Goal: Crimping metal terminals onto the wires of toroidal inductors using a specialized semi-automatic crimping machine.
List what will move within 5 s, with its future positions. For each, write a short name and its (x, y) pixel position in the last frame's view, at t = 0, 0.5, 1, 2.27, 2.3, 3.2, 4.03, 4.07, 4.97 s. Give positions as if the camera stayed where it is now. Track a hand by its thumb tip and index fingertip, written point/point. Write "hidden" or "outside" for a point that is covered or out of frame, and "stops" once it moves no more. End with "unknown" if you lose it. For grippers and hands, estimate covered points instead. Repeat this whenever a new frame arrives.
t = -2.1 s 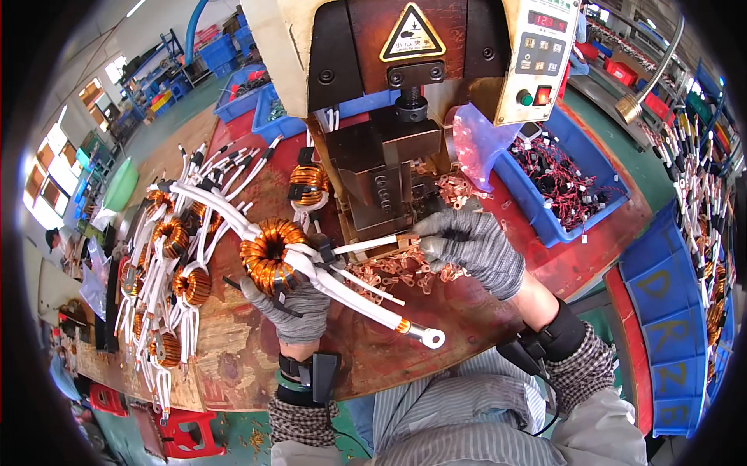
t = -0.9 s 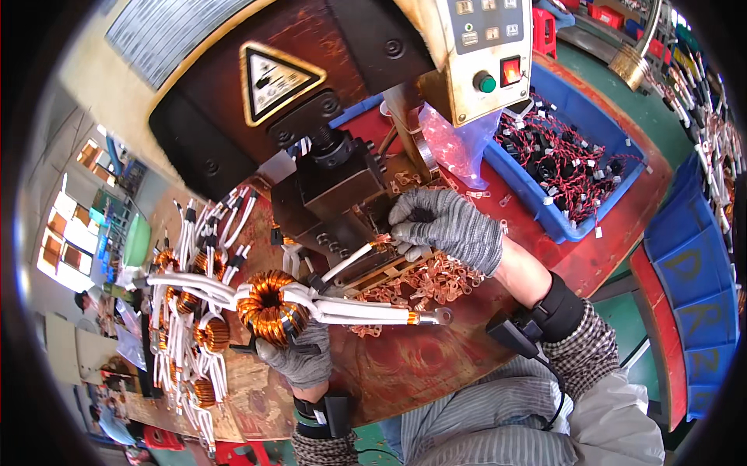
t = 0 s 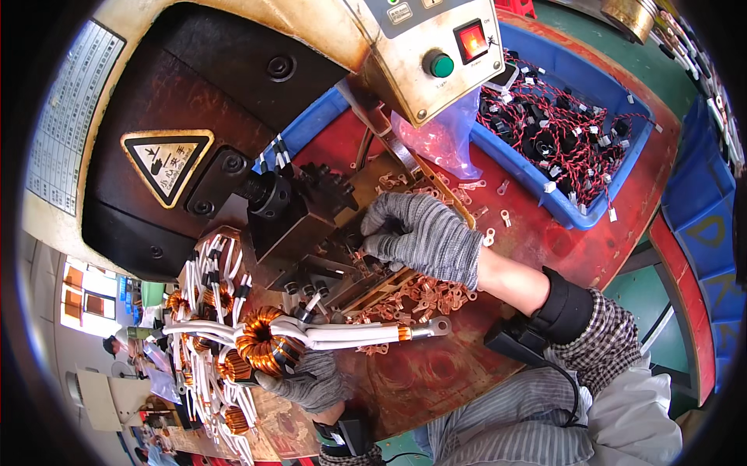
copper toroidal inductor with white leads: (268, 340) (268, 341) (269, 342) (262, 360) (262, 364) (261, 352) (267, 346) (267, 345) (279, 363)
copper ring terminal: (358, 254) (359, 253) (381, 265) (438, 306) (439, 307) (402, 303) (400, 280) (400, 279) (444, 333)
left hand: (257, 379)/(260, 328) (255, 381)/(258, 329) (257, 378)/(266, 337) (281, 369)/(304, 333) (281, 369)/(303, 333) (272, 358)/(284, 339) (244, 382)/(261, 319) stops
right hand: (372, 247)/(368, 236) (387, 214)/(389, 204) (398, 238)/(398, 233) (377, 365)/(379, 340) (369, 374)/(370, 352) (414, 306)/(406, 288) (403, 280)/(396, 277) (401, 279)/(393, 276) (401, 302)/(409, 307)

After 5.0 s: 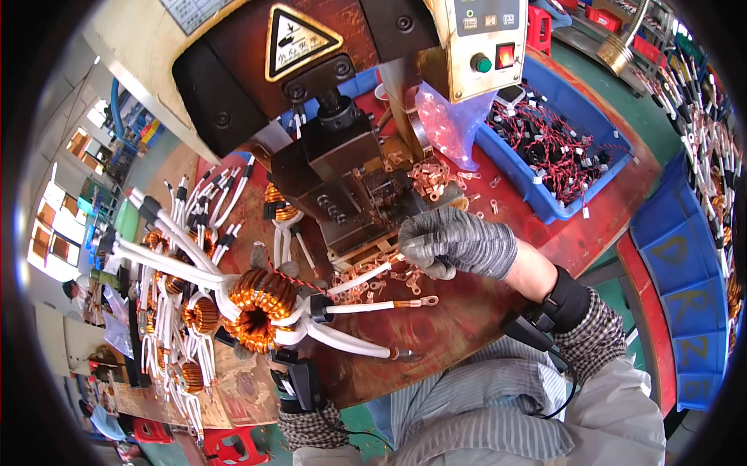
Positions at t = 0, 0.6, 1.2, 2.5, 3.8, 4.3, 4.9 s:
copper toroidal inductor with white leads: (259, 309) (249, 282) (237, 279) (233, 280) (208, 262) (253, 173) (267, 176)
copper ring terminal: (426, 301) (400, 245) (364, 252) (359, 248) (305, 305) hidden hidden
copper ring terminal: (398, 256) (378, 213) (371, 209) (352, 225) hidden hidden hidden
left hand: (218, 328)/(251, 262) (202, 329)/(228, 256) (203, 309)/(225, 258) (206, 311)/(222, 260) (178, 261)/(198, 242) (231, 186)/(236, 171) (292, 236)/(274, 213)
right hand: (405, 249)/(407, 258) (385, 206)/(391, 219) (377, 198)/(376, 214) (400, 177)/(400, 183) (425, 295)/(419, 294) (434, 290)/(430, 293) (428, 292)/(429, 289)

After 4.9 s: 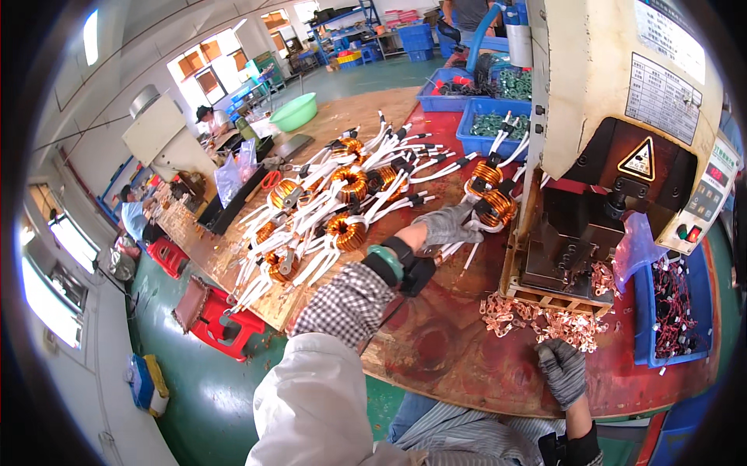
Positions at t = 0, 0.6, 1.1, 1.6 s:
copper toroidal inductor with white leads: (347, 150) (347, 150) (329, 127) (306, 278)
left hand: (481, 240)/(472, 211) (319, 187)/(310, 186) (277, 140)/(283, 144) (271, 401)/(246, 384)
right hand: (542, 352)/(540, 351) (538, 355)/(539, 351) (538, 352)/(537, 349) (360, 309)/(342, 284)

